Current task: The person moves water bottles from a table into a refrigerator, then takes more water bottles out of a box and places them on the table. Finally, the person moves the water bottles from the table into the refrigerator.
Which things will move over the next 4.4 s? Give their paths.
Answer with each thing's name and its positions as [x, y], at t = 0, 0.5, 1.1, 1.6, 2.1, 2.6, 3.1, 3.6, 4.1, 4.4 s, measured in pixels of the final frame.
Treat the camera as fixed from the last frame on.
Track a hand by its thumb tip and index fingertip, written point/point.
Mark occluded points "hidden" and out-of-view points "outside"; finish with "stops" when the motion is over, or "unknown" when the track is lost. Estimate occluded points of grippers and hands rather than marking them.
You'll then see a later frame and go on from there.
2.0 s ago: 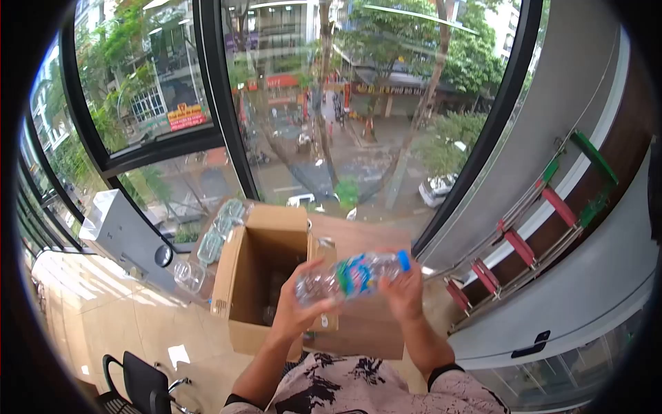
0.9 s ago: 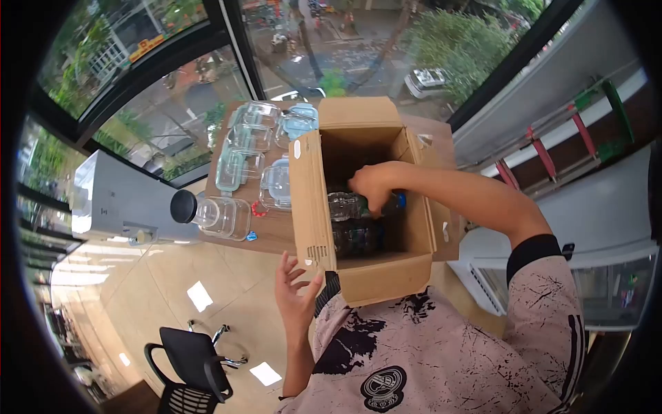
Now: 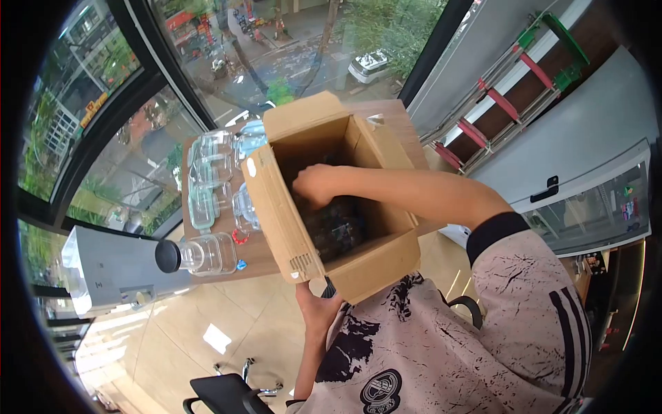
blue printed cardboard box: [331, 197] [318, 179] [315, 196] [323, 196] [332, 196] [330, 194] [335, 195] [324, 201] stops
left hand: [347, 284]/[310, 263] [339, 250]/[312, 247] [346, 227]/[334, 223] unknown
right hand: [320, 209]/[315, 200] [328, 90]/[323, 76] [304, 107]/[299, 85] unknown

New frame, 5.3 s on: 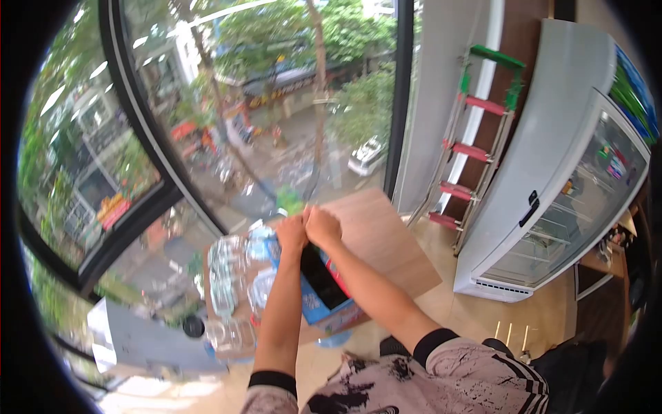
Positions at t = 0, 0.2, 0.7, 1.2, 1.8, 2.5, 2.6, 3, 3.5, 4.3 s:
blue printed cardboard box: [321, 282] [319, 279] [318, 277] [319, 267] [316, 270] [308, 271] [308, 269] [315, 273] stops
left hand: [308, 212]/[302, 224] [311, 212]/[303, 223] [315, 213]/[303, 225] [314, 234]/[299, 221] [310, 295]/[285, 280] [314, 303]/[301, 285] [337, 299]/[319, 283] [369, 328]/[362, 316] [354, 323]/[350, 299] [350, 312]/[350, 308]
right hand: [308, 210]/[314, 217] [310, 209]/[315, 212] [318, 250]/[319, 225] [350, 289]/[350, 245] [335, 285]/[326, 277] [365, 260]/[359, 248] [360, 256]/[353, 240] [336, 263]/[331, 264] [341, 293]/[338, 288] [335, 288]/[331, 287]

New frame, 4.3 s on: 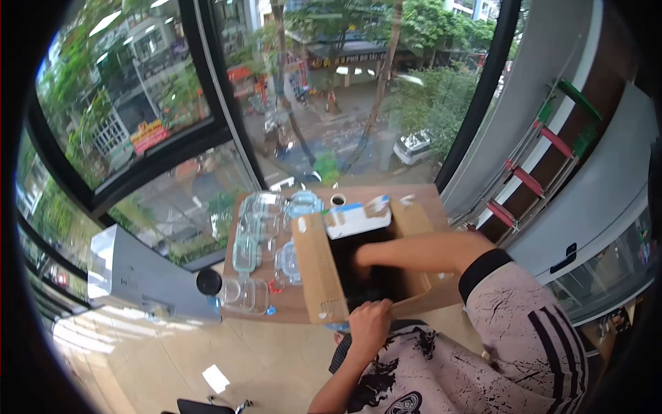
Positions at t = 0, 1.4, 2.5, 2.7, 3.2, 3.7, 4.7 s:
blue printed cardboard box: [367, 261] [335, 279] [366, 266] [366, 266] [366, 266] [366, 266] [353, 260]
water bottle with blue cap: hidden hidden [484, 234] [486, 232] [438, 228] [432, 229] [432, 229]
left hand: [389, 311]/[390, 307] [393, 292]/[389, 276] [484, 248]/[469, 224] [474, 256]/[463, 232] [376, 311]/[364, 310] [368, 329]/[356, 330] [384, 324]/[374, 308]
right hand: [369, 276]/[364, 273] [422, 230]/[419, 222] [490, 236]/[490, 218] [491, 226]/[492, 217] [442, 226]/[442, 218] [434, 219]/[434, 206] [389, 265]/[387, 262]

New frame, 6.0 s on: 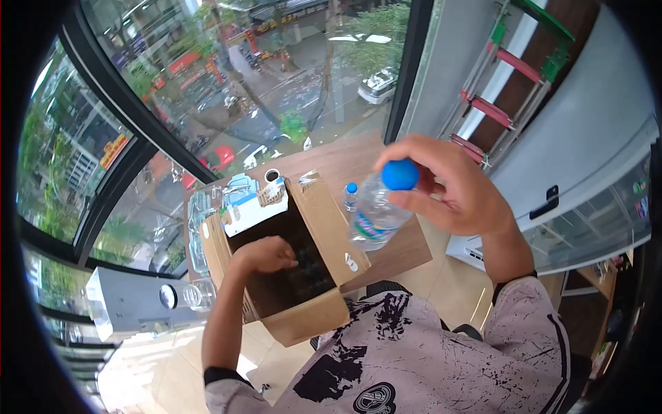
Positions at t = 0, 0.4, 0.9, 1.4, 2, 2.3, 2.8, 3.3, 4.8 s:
water bottle with blue cap: [381, 207] [408, 193] [395, 182] stops
water bottle with blue cap: hidden hidden hidden [279, 247] [341, 235] [376, 241] [369, 221] [365, 201] hidden
left hand: [294, 266]/[295, 261] [319, 252]/[323, 238] [322, 250]/[325, 233] [297, 256]/[284, 231] [357, 245]/[299, 202] [387, 267]/[329, 218] [284, 337]/[265, 336] [282, 348]/[268, 346] [310, 315]/[303, 298]
right hand: [392, 208]/[385, 178] [415, 197]/[410, 185] [403, 185]/[396, 178] [399, 187]/[388, 182] [369, 216]/[341, 184] [397, 241]/[387, 215] [370, 220]/[372, 208] [360, 207]/[358, 193] [311, 259]/[306, 248]

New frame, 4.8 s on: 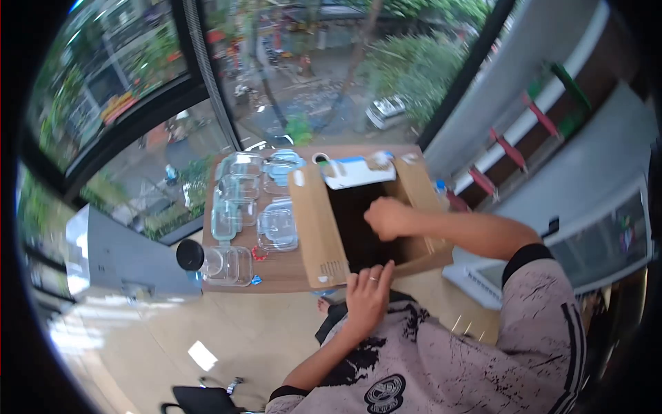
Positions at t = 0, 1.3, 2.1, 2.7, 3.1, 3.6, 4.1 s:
blue printed cardboard box: [370, 219] hidden [370, 228] [370, 228] [370, 228] [373, 234] [344, 355]
water bottle with blue cap: hidden hidden [359, 233] [497, 261] [467, 225] [435, 212] [434, 213]
right hand: [385, 234]/[378, 224] [433, 215]/[430, 206] [461, 190]/[458, 164] [518, 247]/[518, 229] [472, 224]/[474, 216] [439, 213]/[441, 204] [450, 221]/[459, 204]

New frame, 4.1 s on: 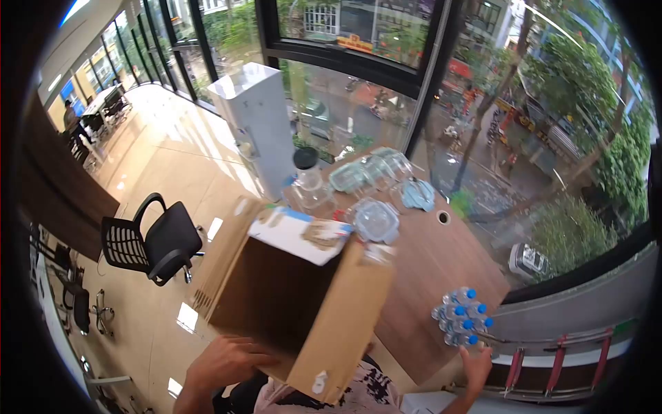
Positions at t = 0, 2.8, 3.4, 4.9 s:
right hand: [462, 352]/[482, 349] outside outside outside

